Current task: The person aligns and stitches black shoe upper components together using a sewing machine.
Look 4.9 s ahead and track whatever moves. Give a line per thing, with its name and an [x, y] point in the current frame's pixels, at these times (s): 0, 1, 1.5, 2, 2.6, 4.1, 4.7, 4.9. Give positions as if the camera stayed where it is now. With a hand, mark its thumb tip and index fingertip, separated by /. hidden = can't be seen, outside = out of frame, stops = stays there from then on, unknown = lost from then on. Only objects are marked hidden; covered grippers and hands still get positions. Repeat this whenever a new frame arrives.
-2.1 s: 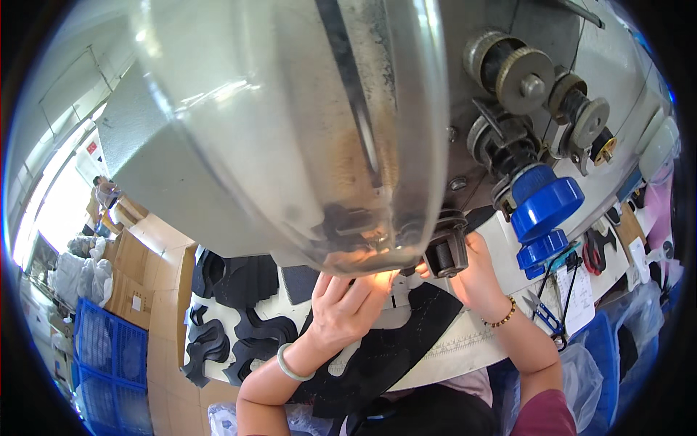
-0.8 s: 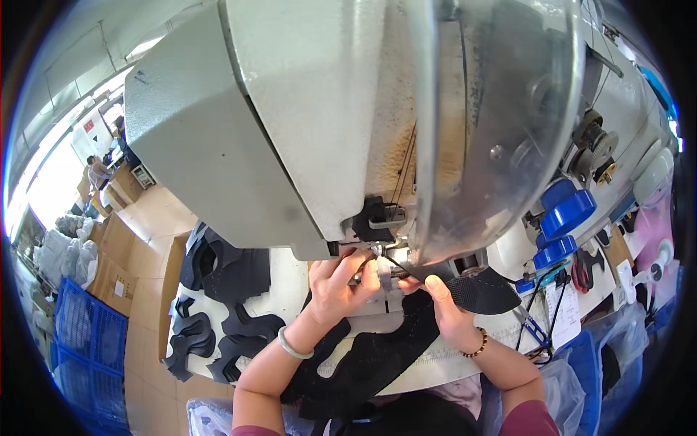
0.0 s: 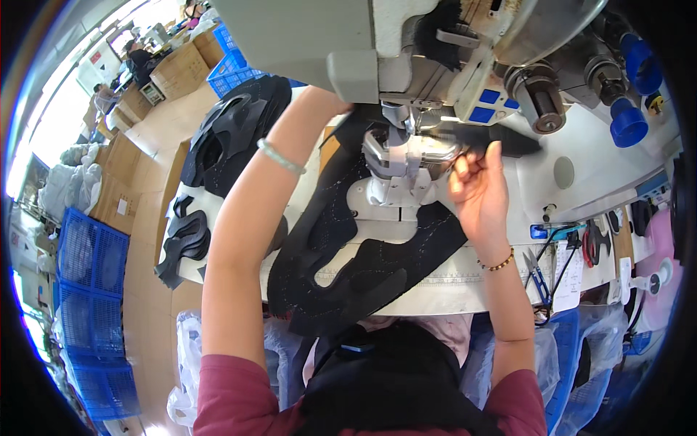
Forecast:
black mesh shoe upper: [354, 278] [334, 261] [449, 252] [454, 243] [451, 244] [458, 244] [453, 219] [439, 216]
small black curved overlay piece: hidden [296, 229] [441, 245] [441, 238] [437, 240] [444, 216] [453, 205] [439, 200]
left hand: [351, 41]/[346, 42] [268, 174]/[265, 157] [382, 212]/[424, 195] [384, 200]/[430, 180] [387, 194]/[426, 179] [398, 217]/[426, 212] [398, 190]/[420, 176] [399, 196]/[411, 170]
right hand: [498, 145]/[470, 163] [342, 213]/[332, 209] [470, 185]/[464, 181] [449, 182]/[458, 172] [482, 180]/[488, 149] [466, 177]/[452, 159] [459, 164]/[463, 140] [461, 162]/[464, 141]

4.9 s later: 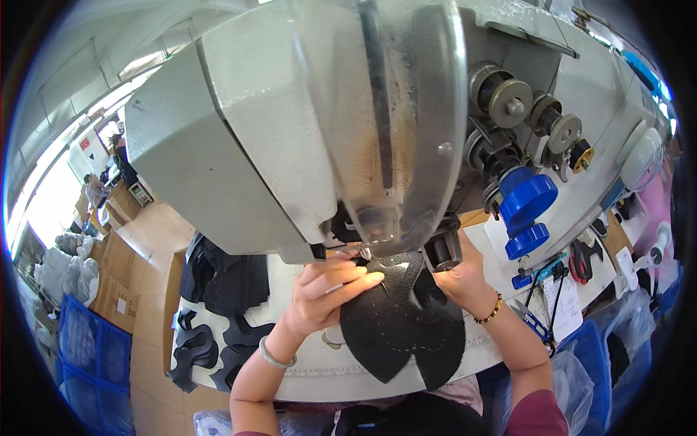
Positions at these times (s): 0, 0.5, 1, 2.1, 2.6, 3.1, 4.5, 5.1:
black mesh shoe upper: [403, 314] [400, 316] [398, 323] [386, 299] [388, 298] [379, 294] [391, 293] [405, 287]
small black curved overlay piece: [405, 296] [388, 294] [381, 297] [357, 275] [361, 277] [364, 301] hidden hidden
left hand: [371, 302]/[375, 279] [372, 312]/[380, 284] [374, 323]/[362, 297] [353, 276]/[351, 256] [352, 275]/[352, 259] [366, 340]/[349, 298] [369, 292]/[370, 284] [380, 299]/[386, 272]
right hand: [420, 257]/[418, 240] [427, 262]/[421, 251] [426, 274]/[427, 249] [418, 288]/[412, 280] [411, 296]/[404, 278] [408, 326]/[392, 287] [434, 279]/[417, 265] [430, 305]/[407, 279]

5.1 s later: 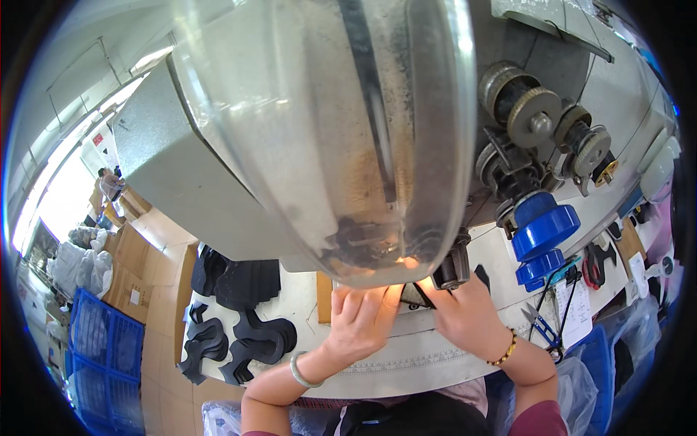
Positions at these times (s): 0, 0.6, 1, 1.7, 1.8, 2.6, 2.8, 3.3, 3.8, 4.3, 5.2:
black mesh shoe upper: [414, 289] [429, 301] [415, 314] [403, 330] [402, 329] [413, 298] [417, 289] [395, 334] [390, 328] [415, 350] [412, 283]
small black curved overlay piece: hidden [400, 300] [396, 303] [383, 304] [382, 304] [400, 303] [404, 303] [414, 302] [394, 291] hidden hidden
large black cut-out overlay piece: hidden hidden hidden hidden hidden hidden hidden [268, 334] [331, 353] [383, 332] [423, 304]
left hand: [388, 300]/[395, 274] [382, 290]/[394, 286] [372, 294]/[387, 278] [369, 289]/[368, 286] [365, 285]/[365, 287] [360, 289]/[385, 272] [336, 289]/[348, 273] [251, 321]/[245, 328] [338, 359]/[315, 356] [386, 333]/[370, 306] [371, 303]/[354, 291]
right hand: [439, 307]/[417, 281] [434, 277]/[429, 260] [420, 291]/[412, 278] [410, 307]/[397, 302] [409, 306]/[398, 305] [429, 190]/[434, 177] [419, 206]/[420, 189] [423, 306]/[426, 297] [414, 300]/[413, 283] [425, 327]/[421, 316] [440, 317]/[449, 299]

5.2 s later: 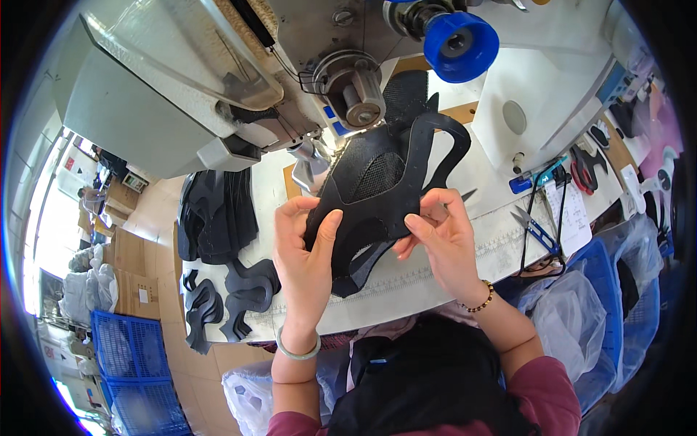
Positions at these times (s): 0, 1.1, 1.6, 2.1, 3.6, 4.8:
black mesh shoe upper: [376, 185] [370, 186] [374, 181] [376, 174] [396, 195] [403, 202]
large black cut-out overlay piece: [392, 207] [374, 213] [367, 214] [372, 197] [364, 222] [378, 208]
left hand: [334, 214]/[315, 205] [331, 212]/[300, 195] [330, 197]/[329, 183] [337, 192]/[330, 178] [336, 225]/[347, 195] [425, 237]/[419, 232]
right hand: [414, 221]/[422, 199] [401, 226]/[397, 209] [402, 228]/[393, 208] [397, 196]/[395, 190] [366, 209]/[382, 205] [432, 207]/[424, 190]

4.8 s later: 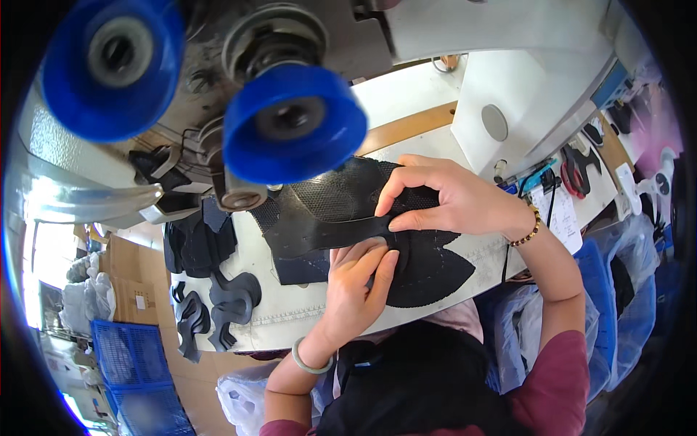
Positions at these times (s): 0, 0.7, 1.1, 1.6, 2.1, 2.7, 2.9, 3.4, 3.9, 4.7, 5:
black mesh shoe upper: [370, 223] [369, 232] [369, 231] [357, 237] [352, 235] [343, 239] [344, 237] [347, 245] [321, 237] [311, 225] [314, 228]
large black cut-out overlay piece: [343, 231] [334, 234] [337, 231] [333, 240] [327, 238] [316, 225] [316, 219] [319, 241] [293, 240] [286, 240] [285, 244]
left hand: [395, 259]/[389, 253] [406, 259]/[393, 262] [308, 248]/[308, 272] [293, 244]/[301, 272] [278, 233]/[291, 257] [268, 209]/[280, 239] [269, 201]/[283, 227] [323, 268]/[308, 225] [310, 261]/[298, 210] [279, 237]/[281, 210] [277, 231]/[281, 204]
right hand: [398, 232]/[391, 213] [396, 227]/[395, 211] [401, 231]/[390, 209] [396, 248]/[384, 224] [383, 257]/[377, 234] [364, 235]/[364, 218] [364, 231]/[357, 197] [335, 249]/[337, 215] [312, 234]/[309, 220] [303, 216]/[304, 219] [310, 234]/[312, 236]

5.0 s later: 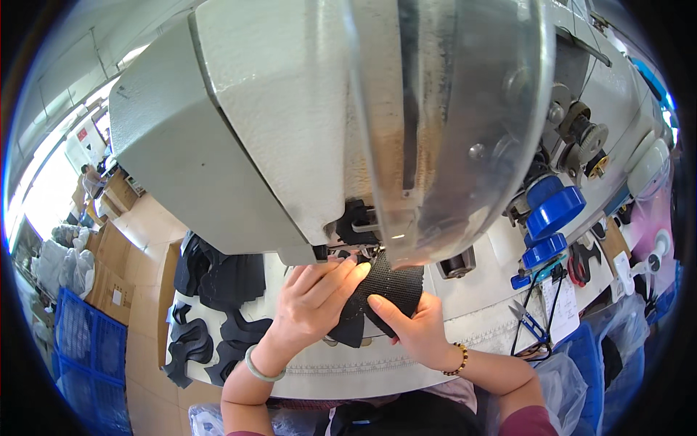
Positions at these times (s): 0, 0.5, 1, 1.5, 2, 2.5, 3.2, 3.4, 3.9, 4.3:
black mesh shoe upper: [381, 294] [385, 294] [394, 291] [382, 298] [386, 296] [387, 297] [344, 320] [347, 317] [358, 322] [387, 323]
large black cut-out overlay piece: [351, 303] [346, 296] [318, 283] [307, 281] [309, 290] [355, 313] [317, 330] [325, 326] [347, 322] [384, 323]
left hand: [341, 290]/[359, 268] [352, 295]/[362, 268] [360, 301]/[369, 272] [340, 304]/[357, 277] [347, 302]/[366, 282] [353, 299]/[362, 277] [327, 292]/[353, 276] [329, 295]/[354, 279] [341, 299]/[361, 274] [361, 308]/[364, 272]
right hand: [379, 299]/[375, 301] [377, 312]/[373, 317] [399, 287]/[396, 302] [398, 301]/[394, 310] [373, 318]/[368, 313] [387, 299]/[377, 296] [371, 306]/[366, 316] [378, 299]/[371, 318] [377, 316]/[368, 334] [397, 290]/[383, 300]

